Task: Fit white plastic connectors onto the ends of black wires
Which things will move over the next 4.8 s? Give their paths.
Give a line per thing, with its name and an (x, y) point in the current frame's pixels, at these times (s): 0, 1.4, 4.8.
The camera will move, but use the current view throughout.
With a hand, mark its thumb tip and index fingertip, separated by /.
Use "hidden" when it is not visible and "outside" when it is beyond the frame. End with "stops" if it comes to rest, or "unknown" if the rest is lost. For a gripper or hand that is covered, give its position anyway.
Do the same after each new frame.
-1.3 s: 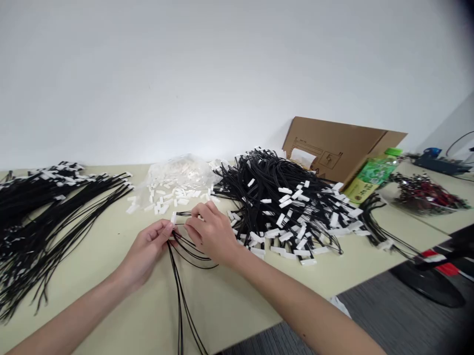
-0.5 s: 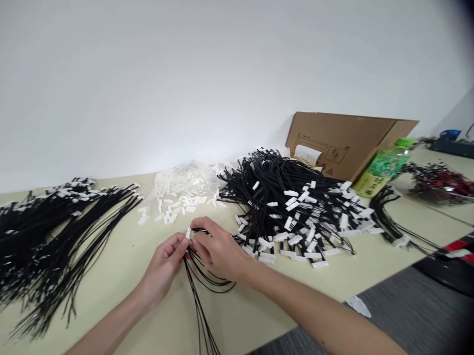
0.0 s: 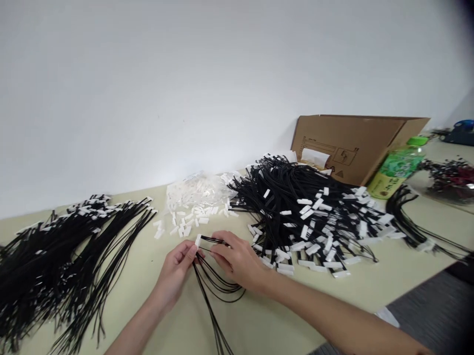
black wire bundle with white connector: (209, 272) (213, 281) (204, 256)
left hand: (198, 246)/(200, 253) (206, 253)/(208, 262) (182, 240)/(183, 245)
right hand: (215, 254)/(210, 255) (214, 257)/(211, 265) unknown

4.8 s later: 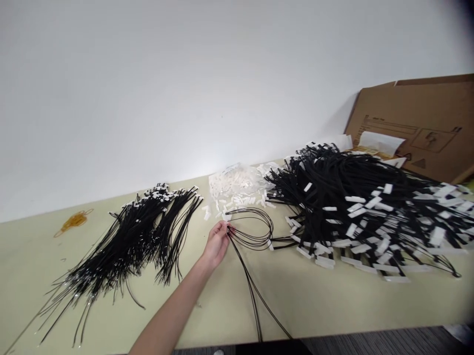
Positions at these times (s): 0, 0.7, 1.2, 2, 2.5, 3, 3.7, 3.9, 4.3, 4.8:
black wire bundle with white connector: (246, 237) (244, 234) (244, 233) (238, 228) (242, 229) (243, 226) (243, 227) (243, 228) (244, 229) (247, 231)
left hand: (228, 222)/(228, 226) (225, 222)/(226, 225) (226, 221)/(227, 225) (227, 222)/(227, 223) (228, 223)/(231, 226) (231, 223)/(233, 227) (230, 223)/(233, 226) (231, 224)/(233, 227) (232, 224)/(235, 228) (236, 226)/(238, 231)

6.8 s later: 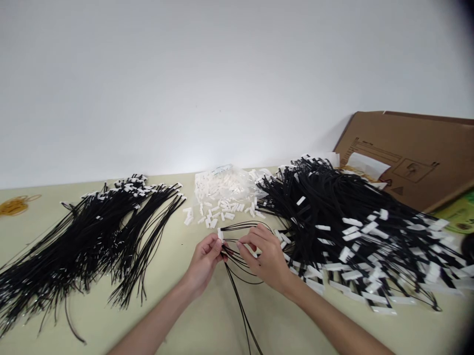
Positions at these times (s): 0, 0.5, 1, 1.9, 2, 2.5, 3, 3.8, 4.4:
black wire bundle with white connector: (236, 254) (236, 255) (237, 255) (236, 240) (236, 240) (236, 246) (239, 250) stops
left hand: (224, 239)/(227, 245) (226, 241)/(228, 247) (227, 241)/(230, 248) (218, 237)/(220, 238) (219, 237)/(220, 239) (219, 236)/(218, 242) (220, 237)/(221, 242) (223, 239)/(226, 243) (224, 240)/(227, 244)
right hand: (241, 242)/(242, 250) (240, 241)/(242, 251) (239, 241)/(235, 246) (231, 255)/(222, 256) (230, 256)/(222, 256) (243, 241)/(234, 242) (300, 204)/(295, 199) (241, 244)/(237, 243) (241, 245)/(238, 246)

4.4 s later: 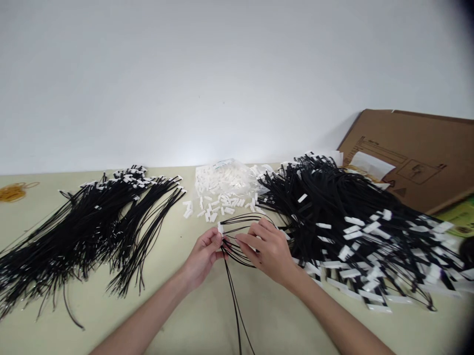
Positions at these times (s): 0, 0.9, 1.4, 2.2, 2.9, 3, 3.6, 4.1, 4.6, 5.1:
black wire bundle with white connector: (236, 246) (236, 248) (233, 242) (231, 240) (233, 240) (233, 239) stops
right hand: (241, 240)/(237, 241) (240, 238)/(234, 236) (228, 259)/(219, 257) (253, 224)/(247, 224) (244, 237)/(237, 239) (245, 236)/(239, 238) (244, 237)/(240, 239) (245, 237)/(241, 240) (242, 236)/(240, 242) (243, 232)/(244, 240)

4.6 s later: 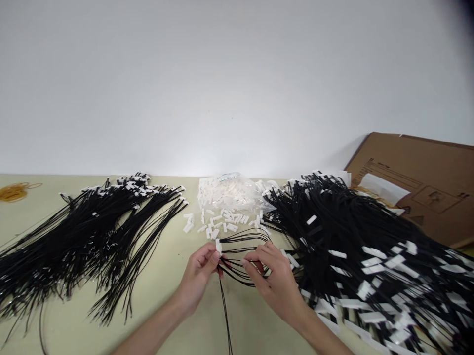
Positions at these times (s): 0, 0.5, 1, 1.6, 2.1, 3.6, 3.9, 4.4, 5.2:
black wire bundle with white connector: (237, 259) (237, 258) (237, 259) (239, 264) (239, 266) (240, 252) (239, 251) (239, 250) (234, 243)
left hand: (222, 250)/(226, 259) (220, 249)/(224, 256) (221, 251)/(224, 258) (225, 256)/(229, 264) (227, 258)/(228, 270) (219, 251)/(220, 254) (219, 252)/(219, 254) (216, 251)/(218, 254) (208, 243)/(209, 241)
right hand: (248, 260)/(245, 267) (250, 256)/(250, 265) (249, 257)/(248, 266) (245, 262)/(241, 267) (245, 261)/(239, 266) (233, 280)/(224, 279) (232, 280)/(223, 278) (233, 281)/(222, 277) (223, 297)/(213, 295)

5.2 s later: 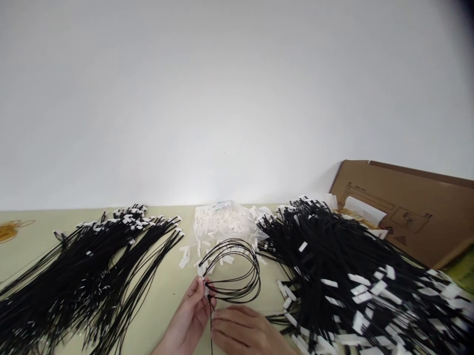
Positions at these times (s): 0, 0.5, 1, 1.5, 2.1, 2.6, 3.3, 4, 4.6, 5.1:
black wire bundle with white connector: (231, 278) (230, 281) (247, 308) (242, 318) (243, 318) (243, 312) (243, 317) (242, 308) (237, 308) (238, 310)
left hand: (206, 279)/(207, 278) (209, 281)/(210, 281) (220, 290)/(220, 292) (227, 303)/(226, 303) (227, 304)/(226, 302) (233, 303)/(227, 305) (231, 305)/(230, 313) (217, 298)/(218, 303) (222, 300)/(221, 306) (223, 301)/(223, 306)
right hand: (221, 341)/(211, 340) (260, 293)/(261, 271) (282, 285)/(271, 273) (243, 312)/(240, 313) (242, 317)/(241, 318) (241, 302)/(241, 303) (239, 308)/(237, 313) (276, 283)/(267, 279) (241, 311)/(243, 317) (243, 309)/(245, 321)

